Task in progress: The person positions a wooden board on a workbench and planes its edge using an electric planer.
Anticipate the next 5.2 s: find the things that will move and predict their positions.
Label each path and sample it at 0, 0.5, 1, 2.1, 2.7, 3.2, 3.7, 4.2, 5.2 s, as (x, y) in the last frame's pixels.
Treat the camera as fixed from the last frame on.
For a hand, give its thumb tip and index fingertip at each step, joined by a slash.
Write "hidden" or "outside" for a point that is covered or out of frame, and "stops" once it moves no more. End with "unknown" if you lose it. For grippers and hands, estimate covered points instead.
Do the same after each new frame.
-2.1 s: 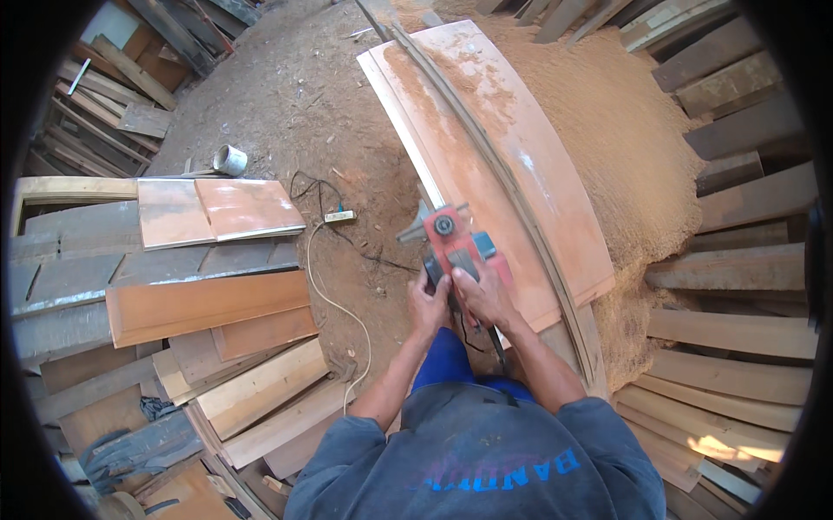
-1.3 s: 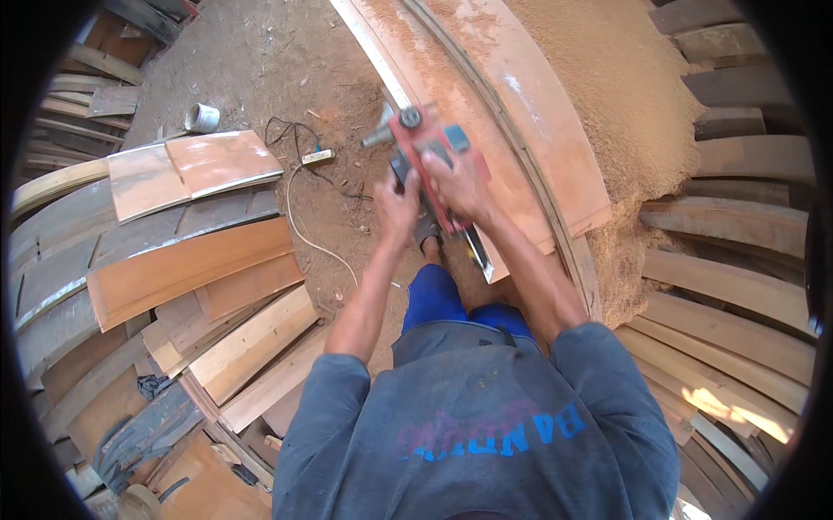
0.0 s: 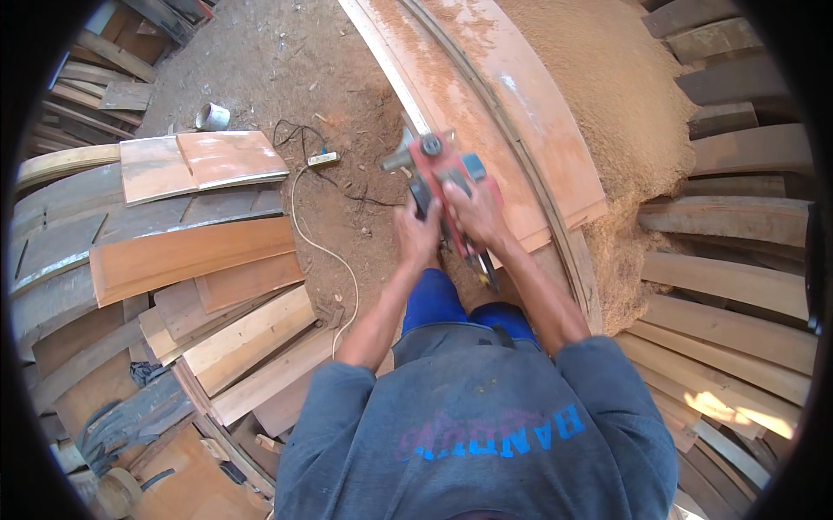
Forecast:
red electric planer: (445, 179) (467, 240) (392, 82) (479, 268) (395, 88) (458, 205) (462, 227) (396, 89) (457, 216)
left hand: (439, 205)/(425, 194) (461, 272)/(449, 254) (384, 100)/(387, 104) (469, 296)/(458, 279) (385, 102)/(387, 110) (449, 232)/(437, 219) (453, 255)/(445, 240) (386, 102)/(389, 109) (447, 237)/(442, 225)
right hand: (448, 187)/(449, 198) (469, 269)/(473, 269) (380, 79)/(390, 92) (481, 300)/(485, 294) (382, 86)/(395, 97) (464, 221)/(461, 225) (464, 251)/(468, 254) (384, 83)/(392, 98) (459, 234)/(461, 228)

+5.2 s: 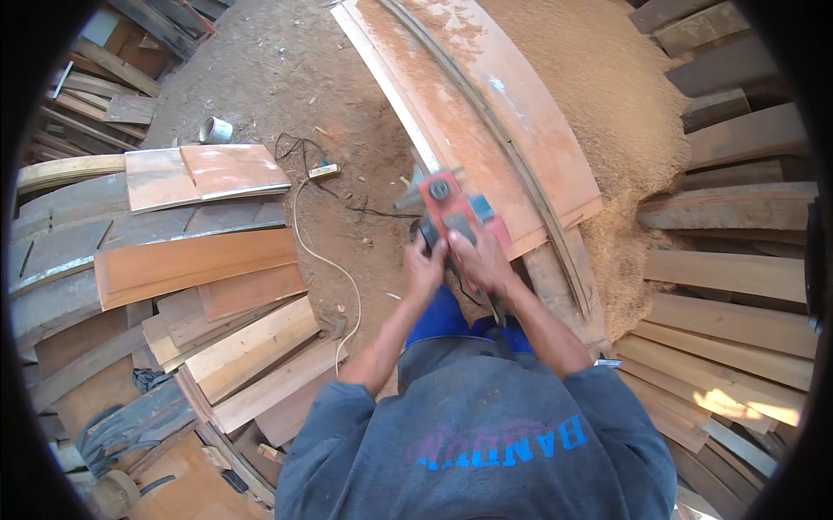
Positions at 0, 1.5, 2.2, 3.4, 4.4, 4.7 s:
red electric planer: (452, 218) (376, 77) (404, 124) (352, 42) (421, 157) (378, 83)
left hand: (443, 241)/(438, 229) (355, 91)/(369, 99) (399, 146)/(396, 144) (349, 60)/(349, 63) (423, 192)/(395, 174) (381, 114)/(367, 104)
right hand: (452, 234)/(455, 230) (366, 68)/(377, 87) (403, 121)/(408, 137) (342, 37)/(352, 46) (418, 165)/(426, 178) (369, 80)/(384, 97)

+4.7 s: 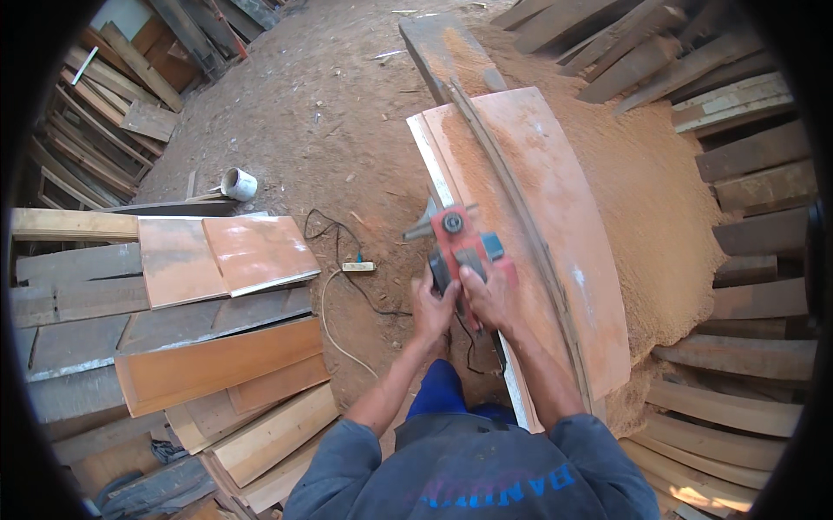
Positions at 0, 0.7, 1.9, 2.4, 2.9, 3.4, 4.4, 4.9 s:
red electric planer: (462, 253) (417, 142) (465, 267) (443, 204) (502, 370) (504, 388) (509, 399) (503, 388)
left hand: (457, 286)/(441, 265) (410, 158)/(406, 164) (458, 294)/(447, 282) (430, 216)/(430, 221) (490, 386)/(479, 368) (492, 403)/(484, 388) (499, 415)/(489, 398) (491, 403)/(487, 388)
right hand: (463, 271)/(469, 278) (412, 142)/(407, 132) (465, 288)/(472, 288) (437, 207)/(446, 221) (506, 400)/(503, 393) (505, 416)/(506, 403) (511, 426)/(511, 412) (505, 421)/(506, 406)

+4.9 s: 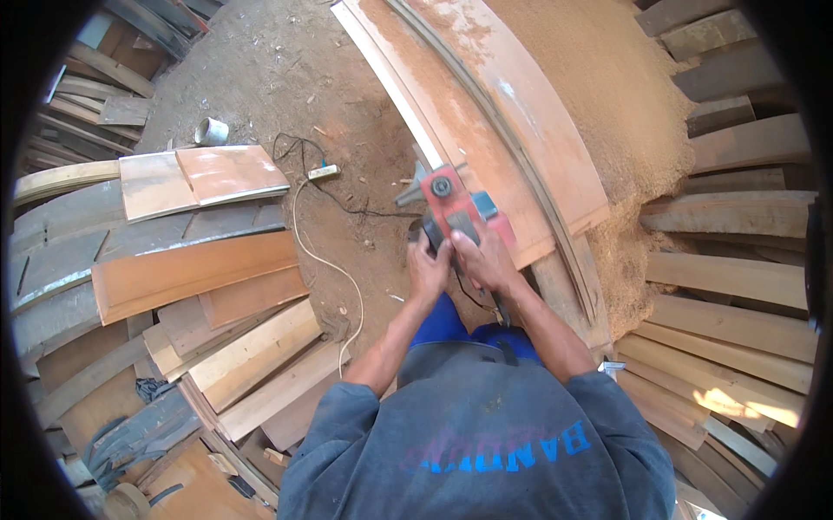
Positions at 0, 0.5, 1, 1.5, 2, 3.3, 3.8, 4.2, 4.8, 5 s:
red electric planer: (453, 216) (371, 139) (419, 241) (432, 263) (479, 261) (390, 93) (453, 200) (486, 281) (409, 129) (378, 76)
left hand: (448, 244)/(441, 229) (303, 131)/(296, 131) (435, 147)/(429, 152) (392, 205)/(380, 201) (474, 300)/(454, 276) (386, 104)/(385, 107) (445, 225)/(434, 212) (478, 309)/(461, 286) (407, 154)/(399, 149) (371, 92)/(372, 98)
right hand: (453, 239)/(459, 235) (358, 155)/(374, 151) (388, 258)/(409, 258) (421, 271)/(434, 261) (481, 291)/(484, 285) (377, 79)/(391, 97) (451, 218)/(457, 221) (488, 314)/(492, 306) (400, 133)/(415, 149) (368, 75)/(385, 89)

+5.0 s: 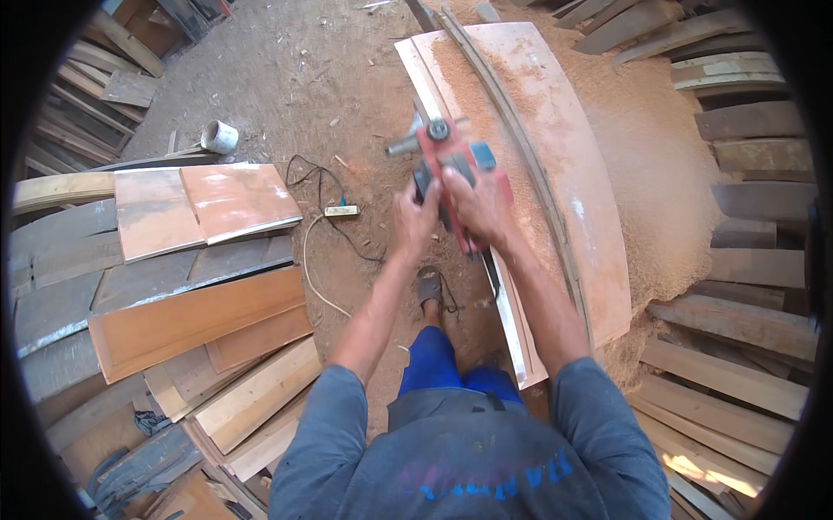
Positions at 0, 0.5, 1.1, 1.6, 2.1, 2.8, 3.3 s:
red electric planer: (450, 166) (443, 154) (506, 344) (500, 334) (453, 180) (410, 72) (442, 152)
left hand: (438, 184)/(433, 182) (427, 160)/(429, 165) (494, 366)/(482, 344) (488, 356)/(475, 335) (446, 211)/(434, 194) (403, 96)/(398, 101) (435, 189)/(418, 171)
right hand: (448, 175)/(456, 185) (437, 158)/(431, 149) (505, 378)/(508, 361) (501, 370)/(506, 357) (450, 194)/(458, 201) (404, 71)/(408, 79) (435, 166)/(448, 174)

